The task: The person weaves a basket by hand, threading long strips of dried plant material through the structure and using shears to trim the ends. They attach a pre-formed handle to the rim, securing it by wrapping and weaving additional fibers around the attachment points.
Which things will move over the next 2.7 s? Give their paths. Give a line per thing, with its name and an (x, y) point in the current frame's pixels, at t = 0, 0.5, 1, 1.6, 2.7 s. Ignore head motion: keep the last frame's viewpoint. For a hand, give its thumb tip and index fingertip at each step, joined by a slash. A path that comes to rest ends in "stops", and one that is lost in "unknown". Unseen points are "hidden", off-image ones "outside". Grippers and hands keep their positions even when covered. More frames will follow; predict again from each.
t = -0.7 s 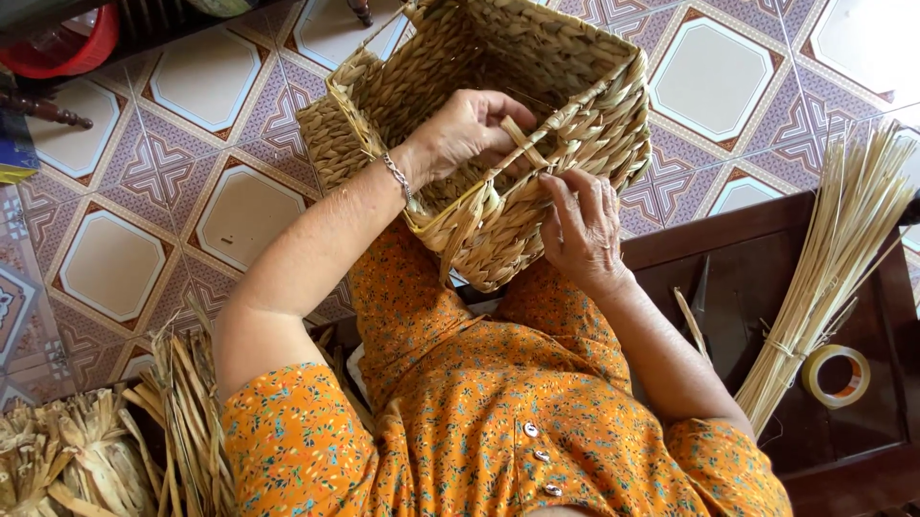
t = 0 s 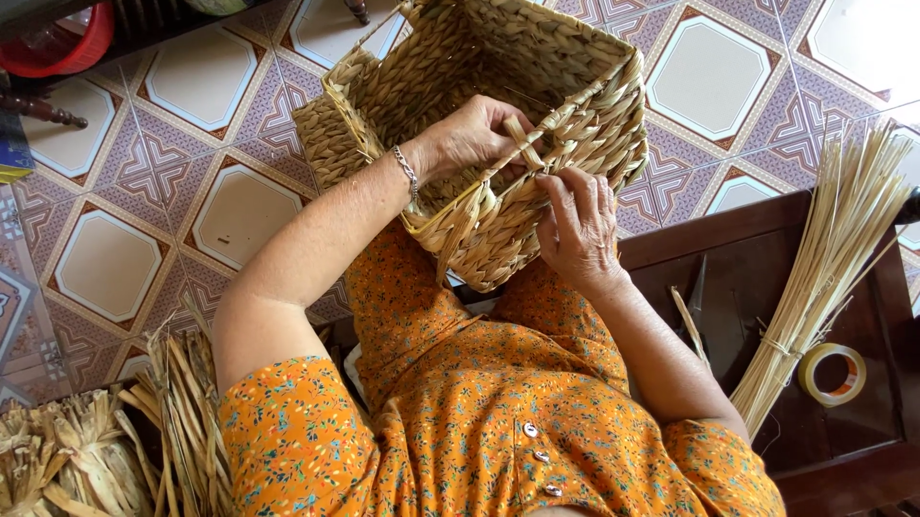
flat dried weaving strip: (523, 144) (525, 146) (522, 147) (522, 150) (554, 220)
left hand: (534, 151)/(537, 145) (533, 169)/(539, 148) (532, 159)/(537, 146) (530, 161)/(534, 154) (499, 169)/(511, 161)
right hand: (557, 213)/(545, 174) (555, 215)/(543, 177) (555, 215)/(540, 178) (549, 213)/(545, 181) (580, 264)/(580, 271)

